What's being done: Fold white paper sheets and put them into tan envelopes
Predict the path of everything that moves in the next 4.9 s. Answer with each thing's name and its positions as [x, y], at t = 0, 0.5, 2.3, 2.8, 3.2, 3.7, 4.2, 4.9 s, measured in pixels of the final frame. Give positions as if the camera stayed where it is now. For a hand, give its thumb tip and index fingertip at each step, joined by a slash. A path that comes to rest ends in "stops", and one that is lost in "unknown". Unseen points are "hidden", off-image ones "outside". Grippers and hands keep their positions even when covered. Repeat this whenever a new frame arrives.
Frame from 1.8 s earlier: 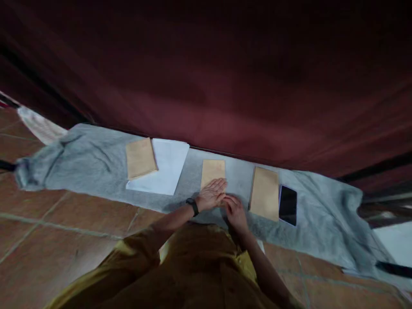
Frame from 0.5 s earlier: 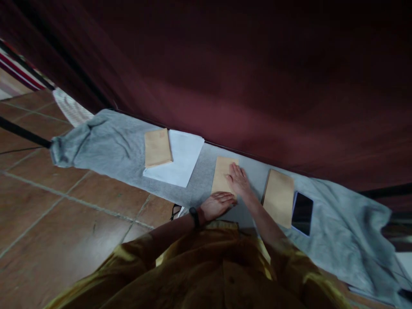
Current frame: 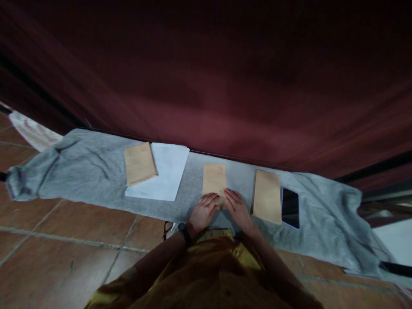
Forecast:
tan envelope: [214, 185] [215, 182] [215, 185] [228, 177] [224, 187] [223, 184] [222, 187] [223, 184]
left hand: [216, 207]/[221, 199] [216, 202]/[222, 193] [206, 203]/[203, 187] [221, 193]/[218, 183] [219, 202]/[213, 188] [224, 191]/[224, 180] [231, 180]/[233, 171] [224, 216]/[232, 207]
right hand: [227, 203]/[221, 193] [217, 220]/[217, 204] [214, 213]/[216, 201] [232, 198]/[225, 196] [226, 205]/[218, 214] [220, 218]/[221, 203] [221, 217]/[221, 202] [235, 210]/[233, 199]

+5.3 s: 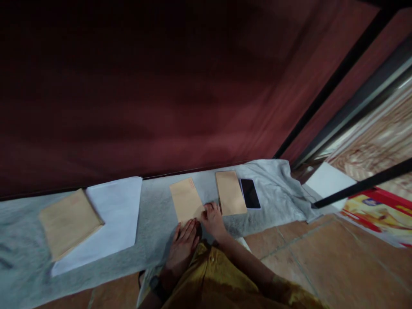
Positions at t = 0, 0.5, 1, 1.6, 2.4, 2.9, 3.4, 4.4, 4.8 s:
tan envelope: [187, 202] [195, 196] [230, 192] stops
white paper sheet: [108, 224] [108, 224] [108, 224] [108, 224] [108, 224] [108, 224] [108, 224] [102, 223] [126, 225]
left hand: [196, 238]/[199, 225] [193, 235]/[194, 218] [194, 235]/[196, 222] [195, 235]/[196, 223] [197, 225]/[197, 211] [221, 205]/[219, 195] [227, 202]/[224, 191] [134, 232]/[135, 231] [156, 229]/[160, 222]
right hand: [205, 214]/[201, 210] [208, 208]/[207, 205] [241, 204]/[241, 200] [240, 209]/[240, 201] [235, 191]/[237, 184] [234, 178]/[235, 178] [232, 180]/[234, 178] [194, 226]/[190, 215] [194, 221]/[191, 213]

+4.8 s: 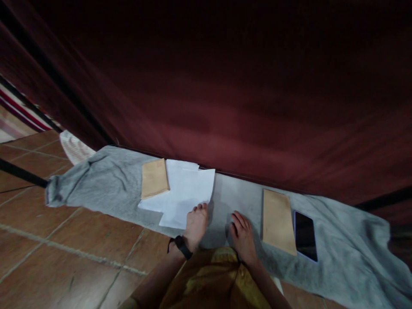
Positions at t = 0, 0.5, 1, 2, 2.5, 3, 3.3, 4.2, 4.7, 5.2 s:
white paper sheet: [188, 198] [218, 206] [225, 206] stops
left hand: [202, 213]/[205, 208] [241, 231]/[239, 218] [224, 230]/[223, 213] [208, 217]/[202, 202] [218, 226]/[217, 210] [233, 206]/[233, 194] [229, 199]/[231, 188] [212, 190]/[210, 181] [211, 191]/[210, 181] [210, 192]/[210, 183]
right hand: [233, 225]/[231, 216] [243, 214]/[241, 204] [243, 215]/[243, 205] [237, 221]/[245, 209] [230, 230]/[237, 215] [234, 231]/[239, 216] [234, 204]/[234, 195] [237, 188]/[242, 181] [237, 189]/[242, 182] [232, 211]/[236, 200]

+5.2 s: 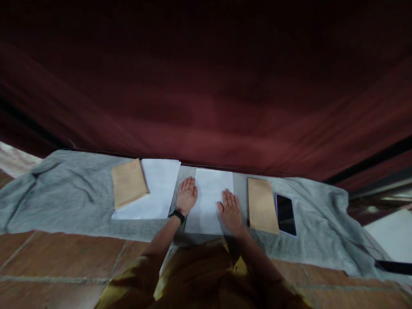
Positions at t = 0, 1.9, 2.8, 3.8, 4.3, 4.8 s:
left hand: [195, 189]/[194, 180] [194, 201]/[188, 190] [203, 211]/[206, 199] [204, 209]/[198, 196] [196, 212]/[188, 199] [216, 226]/[216, 209]
right hand: [219, 205]/[222, 194] [233, 211]/[233, 212] [229, 209]/[231, 199] [221, 208]/[226, 196] [228, 210]/[236, 199] [218, 221]/[219, 206]

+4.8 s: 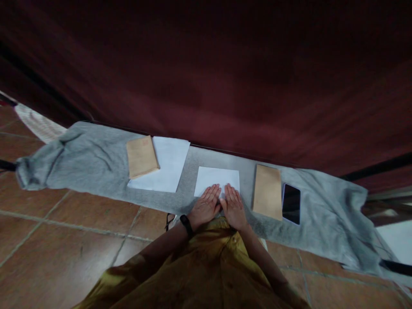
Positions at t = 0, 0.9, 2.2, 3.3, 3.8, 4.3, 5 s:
left hand: [219, 205]/[221, 190] [216, 202]/[208, 185] [213, 182]/[208, 170] [213, 180]/[209, 170] [217, 180]/[213, 169] [212, 180]/[213, 170] [212, 179]/[207, 168]
right hand: [222, 200]/[224, 187] [224, 196]/[230, 183] [226, 190]/[233, 180] [223, 182]/[228, 173] [224, 183]/[228, 173] [217, 180]/[218, 172] [227, 180]/[234, 172]

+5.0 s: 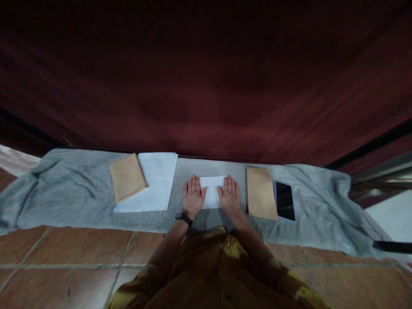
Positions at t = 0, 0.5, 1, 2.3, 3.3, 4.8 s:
left hand: [205, 189]/[199, 178] [196, 189]/[189, 180] [211, 199]/[210, 187] [209, 190]/[208, 180] [200, 194]/[193, 183] [207, 190]/[201, 179]
right hand: [220, 188]/[225, 178] [225, 189]/[232, 180] [217, 199]/[218, 188] [214, 189]/[216, 180] [224, 193]/[231, 182] [218, 202]/[221, 190]

